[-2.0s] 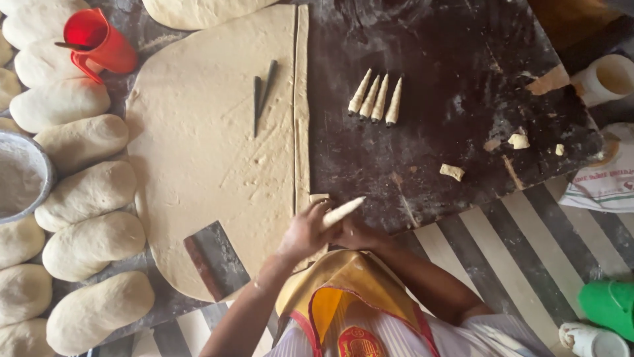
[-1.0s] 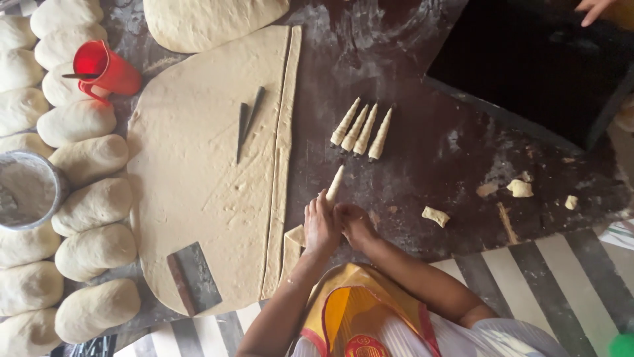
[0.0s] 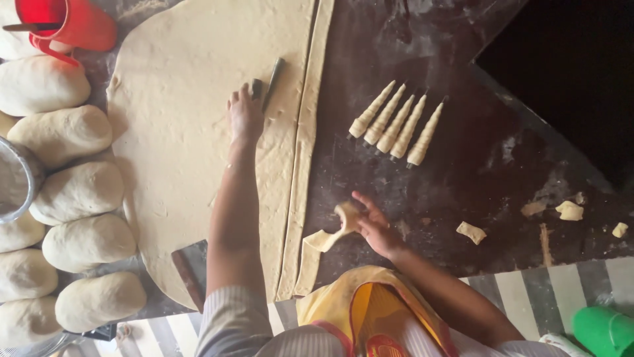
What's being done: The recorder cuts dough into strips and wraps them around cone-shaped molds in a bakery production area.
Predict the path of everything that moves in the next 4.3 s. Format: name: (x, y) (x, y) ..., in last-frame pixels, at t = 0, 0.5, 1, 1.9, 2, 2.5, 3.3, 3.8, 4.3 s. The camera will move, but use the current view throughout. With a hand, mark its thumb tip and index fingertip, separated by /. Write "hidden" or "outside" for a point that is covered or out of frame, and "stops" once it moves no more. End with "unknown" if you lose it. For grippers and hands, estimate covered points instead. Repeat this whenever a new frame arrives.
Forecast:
metal cone mold: (255, 97) (209, 119) (282, 281) (277, 314) (278, 301) (257, 324) (269, 310) (292, 272) (284, 259)
dough strip: (319, 241) (311, 236) (301, 267) (302, 293) (301, 287) (295, 294) (298, 291) (309, 254) (318, 224)
left hand: (256, 97)/(247, 83) (215, 122)/(198, 106) (274, 289)/(277, 265) (267, 306)/(282, 294) (262, 307)/(278, 299) (247, 316)/(272, 315) (270, 302)/(283, 296) (279, 289)/(274, 275) (279, 286)/(276, 276)
right hand: (353, 217)/(350, 203) (348, 206)/(339, 200) (315, 235)/(311, 227) (312, 262)/(309, 251) (311, 258)/(307, 250) (303, 261)/(298, 265) (298, 263)/(289, 251) (316, 215)/(306, 209) (314, 204)/(307, 194)

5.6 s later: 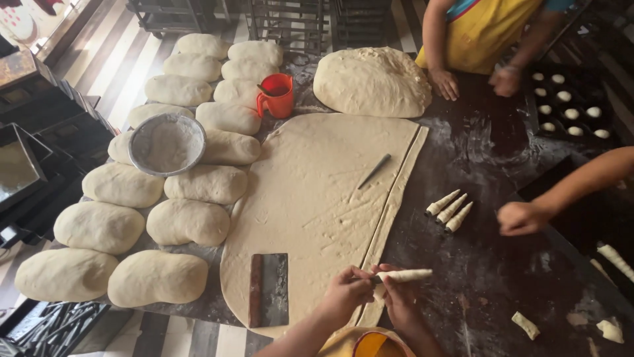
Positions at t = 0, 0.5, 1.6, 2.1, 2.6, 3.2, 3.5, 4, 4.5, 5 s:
metal cone mold: (400, 276) (401, 271) (414, 267) (409, 254) (422, 268) (425, 272) (436, 275) (458, 287) (467, 260) (493, 229)
dough strip: (376, 302) (379, 302) (381, 308) (382, 312) (385, 313) (388, 320) (386, 324) (419, 327) (445, 325) (442, 308)
left hand: (365, 276)/(365, 279) (370, 275)/(368, 277) (370, 280)/(370, 280) (370, 279)/(370, 282) (373, 280)/(374, 282) (379, 289)/(377, 287) (396, 297)/(388, 284) (429, 294)/(424, 282) (439, 272)/(430, 260) (461, 251)/(454, 233)
right hand: (390, 281)/(389, 268) (387, 278)/(384, 267) (389, 281)/(383, 278) (391, 278)/(383, 276) (394, 285)/(385, 280) (398, 290)/(391, 290) (402, 296)/(398, 297) (420, 310)/(418, 306) (440, 286)/(433, 275) (447, 267)/(438, 263)

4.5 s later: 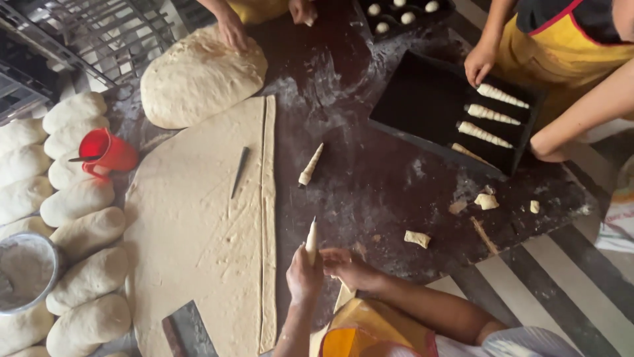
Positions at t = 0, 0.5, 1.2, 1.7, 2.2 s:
metal cone mold: (311, 243) (331, 192) (321, 158) stops
metal cone mold: (239, 171) (239, 171) (239, 171) (242, 168) (271, 268)
dough strip: (344, 293) (344, 273) (353, 283) (337, 260) (312, 252)
left hand: (316, 252)/(305, 245) (333, 215)/(321, 201) (268, 165)/(256, 152) (244, 163)/(238, 158) (272, 292)/(268, 274)
right hand: (323, 264)/(317, 254) (336, 231)/(329, 231) (356, 285)/(353, 277) (337, 224)/(328, 234) (308, 231)/(302, 232)

